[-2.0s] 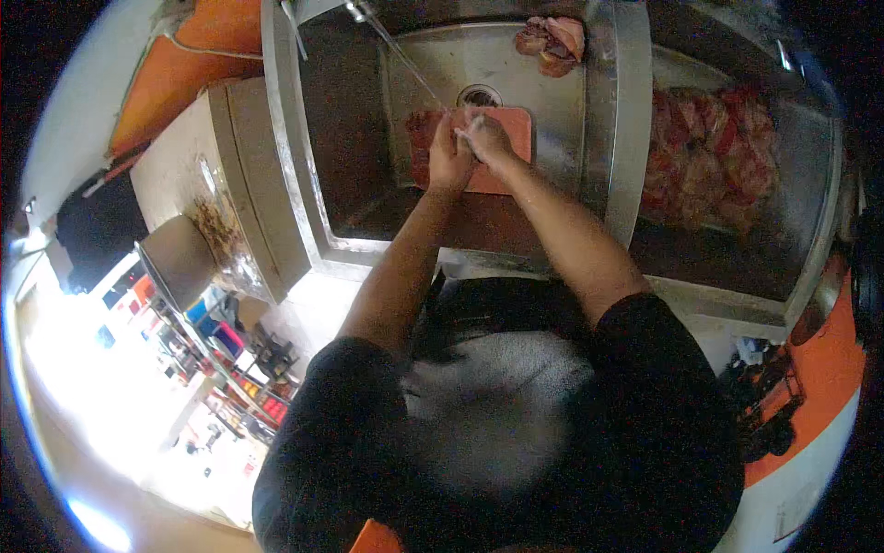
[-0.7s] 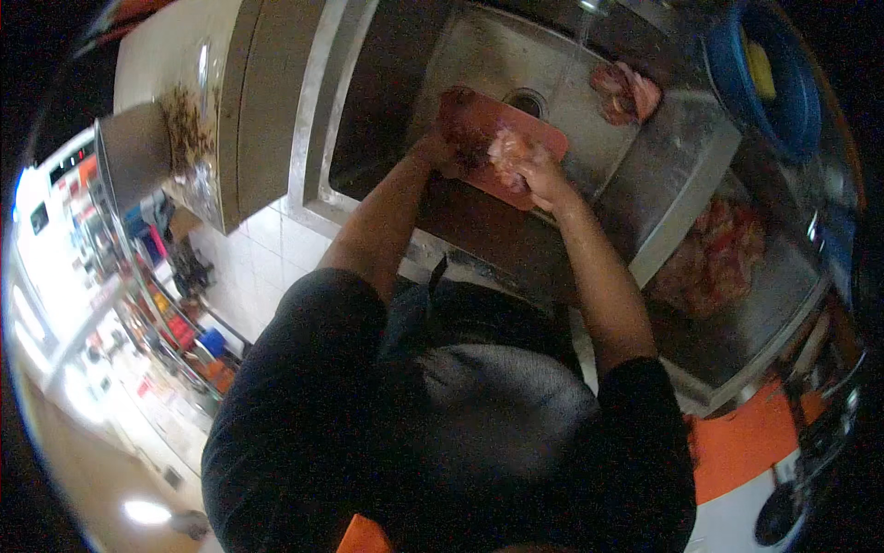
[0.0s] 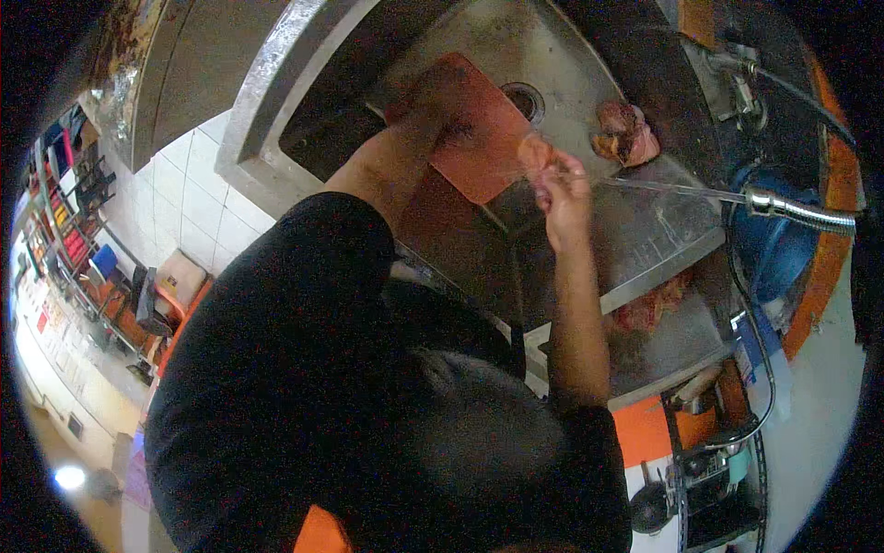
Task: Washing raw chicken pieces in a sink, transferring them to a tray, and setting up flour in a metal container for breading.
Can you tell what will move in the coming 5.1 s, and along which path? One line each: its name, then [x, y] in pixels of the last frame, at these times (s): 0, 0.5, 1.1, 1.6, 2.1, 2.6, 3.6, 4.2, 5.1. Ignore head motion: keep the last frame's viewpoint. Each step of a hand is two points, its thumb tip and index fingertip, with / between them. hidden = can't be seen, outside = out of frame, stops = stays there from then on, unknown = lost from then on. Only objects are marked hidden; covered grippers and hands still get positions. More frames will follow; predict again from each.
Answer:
raw chicken piece: [539, 158] [583, 122] [583, 122] [583, 122] [583, 122] [583, 122] hidden hidden hidden
raw chicken piece: [445, 83] [489, 123] [544, 152] [549, 152] [535, 185] [624, 125] hidden hidden hidden
raw chicken piece with orange skin: hidden hidden hidden hidden hidden [443, 127] [508, 158] [526, 145] [524, 137]
left hand: [476, 83]/[478, 67] [510, 101]/[515, 93] [559, 143]/[562, 155] [556, 126]/[554, 124] [520, 112]/[502, 117] [457, 112]/[443, 103] [527, 139]/[533, 152] [515, 135]/[518, 134] [515, 145]/[519, 143]
right hand: [552, 168]/[554, 155] [537, 141]/[535, 129] [546, 154]/[535, 142] [562, 167]/[549, 158] [557, 181]/[543, 164] [606, 204]/[607, 188] [521, 148]/[522, 131] [546, 149]/[535, 138] [561, 154]/[538, 136]

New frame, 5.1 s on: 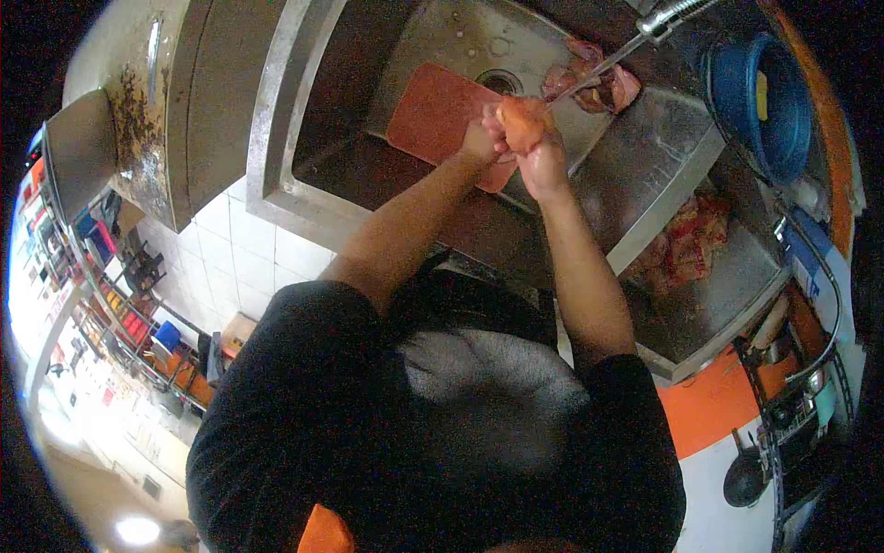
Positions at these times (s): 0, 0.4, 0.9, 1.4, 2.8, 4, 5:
raw chicken piece with orange skin: [521, 122] [544, 114] [561, 48] stops
small raw chicken piece: hidden [507, 124] [521, 114] [525, 140] hidden hidden hidden
raw chicken piece: hidden hidden hidden hidden [487, 142] [517, 117] [523, 108]
left hand: [509, 128]/[512, 126] [519, 109]/[531, 122] [520, 99]/[523, 103] [523, 107]/[525, 105] [485, 151]/[481, 136] [517, 98]/[528, 103] [529, 117]/[516, 100]
right hand: [534, 112]/[511, 105] [558, 130]/[551, 90] [533, 108]/[523, 100] [534, 116]/[521, 110] [623, 115]/[604, 100] [517, 123]/[520, 115] [523, 104]/[516, 90]

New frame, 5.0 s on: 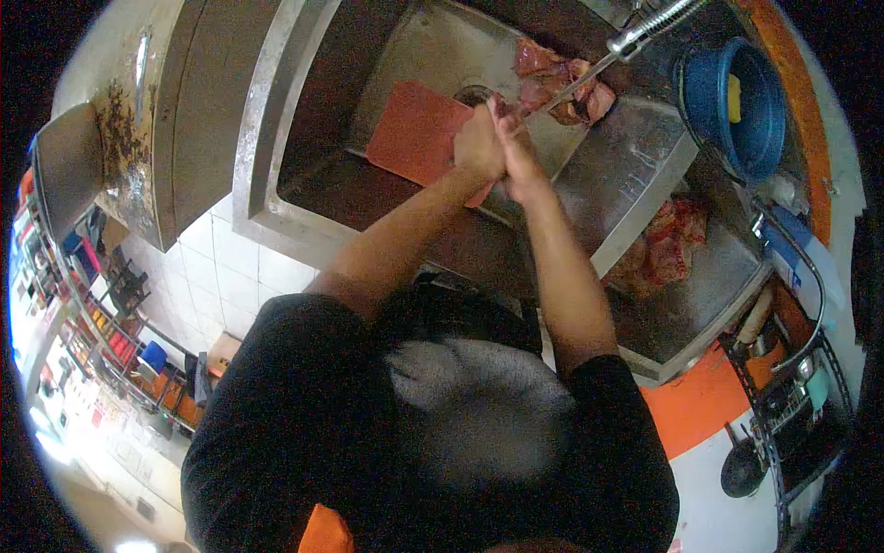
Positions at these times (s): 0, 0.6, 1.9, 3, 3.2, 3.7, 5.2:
pink plastic tray: [425, 135] [425, 135] [425, 135] [425, 135] [425, 135] [426, 131] [330, 143]
raw chicken piece: [500, 122] [514, 154] [580, 72] hidden hidden hidden hidden
raw chicken drumstick: hidden hidden [492, 152] [490, 151] [463, 152] [454, 159] [515, 158]
left hand: [505, 130]/[493, 113] [491, 172]/[495, 127] [495, 138]/[501, 145] [449, 131]/[455, 142] [434, 118]/[441, 132] [407, 111]/[406, 129] [226, 197]/[202, 173]
right hand: [500, 119]/[493, 104] [522, 134]/[506, 148] [498, 140]/[497, 124] [494, 119]/[485, 122] [468, 146]/[479, 137] [451, 164]/[460, 146] [514, 142]/[511, 132]

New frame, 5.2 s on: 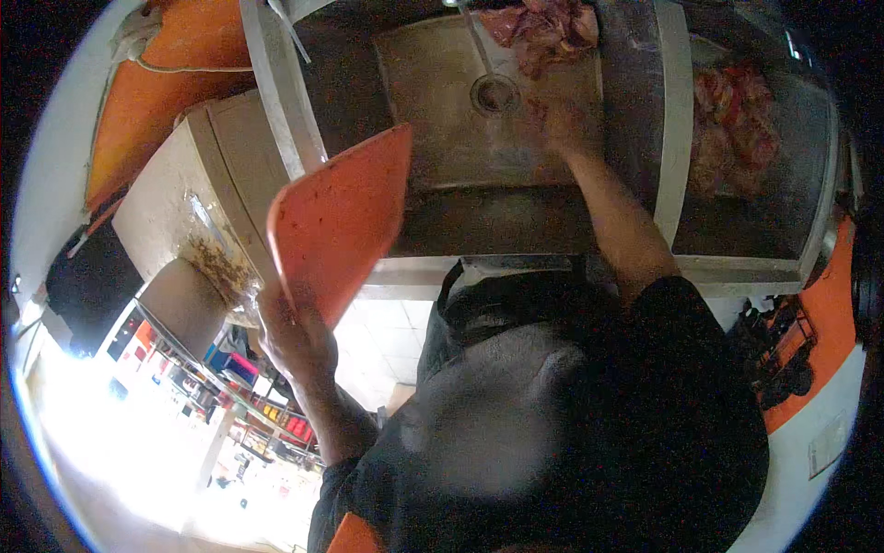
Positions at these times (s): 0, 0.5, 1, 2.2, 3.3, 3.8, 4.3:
pink plastic tray: [340, 224] [342, 212] [356, 184] [343, 200] [368, 192] [359, 177] [353, 165]
raw chicken drumstick: [539, 119] [539, 170] [417, 138] stops
raw chicken pieces with yellow fat: hidden hidden hidden hidden [545, 34] [543, 24] [583, 54]
left hand: [301, 293]/[282, 285] [288, 267]/[283, 242] [315, 268]/[312, 243] [298, 300]/[298, 279] [328, 277]/[331, 257] [333, 255]/[337, 237] [354, 237]/[344, 216]
right hand: [530, 105]/[523, 98] [520, 155]/[521, 135] [553, 71]/[565, 51] outside [526, 5]/[515, 5] [545, 26]/[543, 13] [591, 54]/[594, 49]

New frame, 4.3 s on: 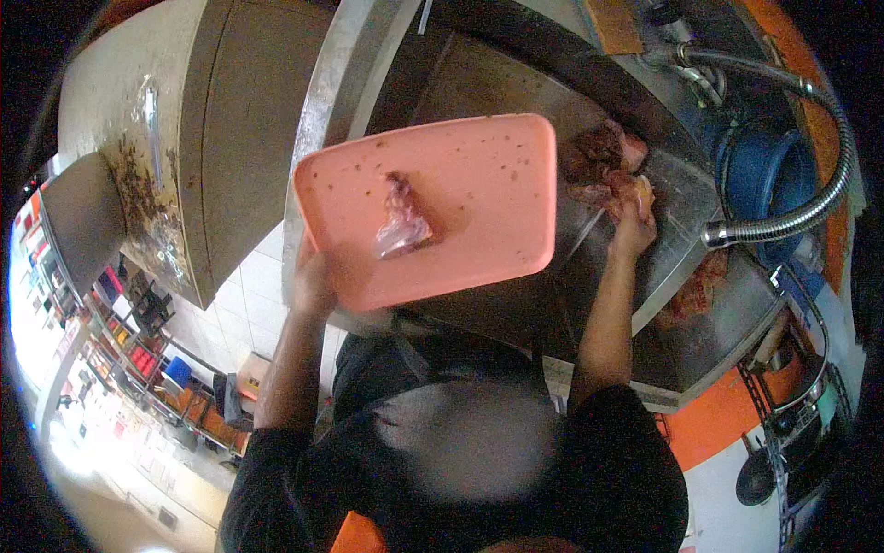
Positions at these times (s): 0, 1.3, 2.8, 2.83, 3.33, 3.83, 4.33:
pink plastic tray: [425, 210] [440, 208] [499, 194] [497, 195] [504, 225] [484, 201] [468, 194]
raw chicken pieces with yellow fat: [624, 194] [561, 205] [561, 205] [561, 205] [561, 205] hidden hidden
large raw chicken piece: [628, 147] [628, 147] [567, 279] [551, 274] [493, 237] [493, 237] hidden
raw chicken piece: hidden hidden hidden hidden [601, 144] [601, 144] [636, 148]
left hand: [332, 245]/[325, 209] [308, 257]/[314, 232] [400, 204]/[405, 173] [402, 202]/[407, 172] [420, 207]/[430, 197] [447, 174]/[440, 157] [478, 174]/[465, 156]
right hand: [630, 198]/[634, 195] [625, 190]/[648, 168] [566, 280]/[582, 259] [540, 283]/[556, 264] [570, 226]/[573, 215] [543, 191]/[568, 175] [624, 141]/[626, 139]

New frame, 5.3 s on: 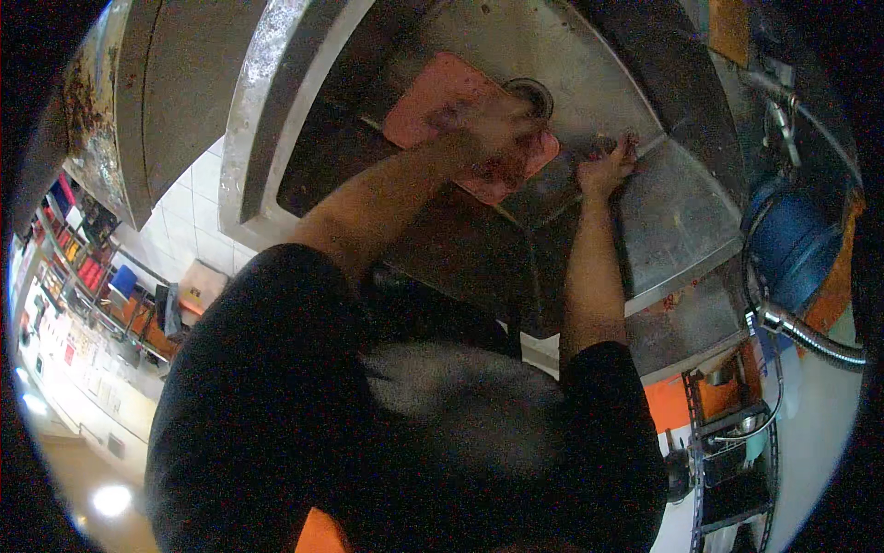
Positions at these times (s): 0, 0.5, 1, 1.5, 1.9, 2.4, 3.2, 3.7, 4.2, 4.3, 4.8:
pink plastic tray: [463, 124] [463, 124] [463, 124] [476, 128] [479, 140] [547, 514] [298, 508] [232, 484] [152, 421] [141, 409] [93, 358]
raw chicken piece: [517, 127] [498, 114] [492, 122] [492, 122] [492, 122] [492, 122] [492, 122] hidden hidden hidden hidden
raw chicken piece: [602, 149] [593, 165] [592, 159] hidden hidden hidden hidden hidden hidden hidden hidden
left hand: [520, 125]/[532, 113] [534, 127]/[543, 104] [473, 90]/[471, 73] [410, 65]/[399, 70] [452, 51]/[448, 62] [402, 111]/[403, 88] [235, 458]/[225, 449] [217, 418]/[212, 405] [171, 374]/[169, 368] [159, 364]/[158, 358] [115, 324]/[112, 319]
right hand: [603, 152]/[630, 144] [598, 179]/[604, 175] [584, 138]/[598, 142] [543, 170]/[566, 161] [547, 169]/[554, 161] [624, 285]/[632, 259] [444, 550]/[437, 522] [234, 426]/[229, 410] [131, 333]/[131, 330] [121, 327]/[122, 324] [82, 296]/[84, 292]

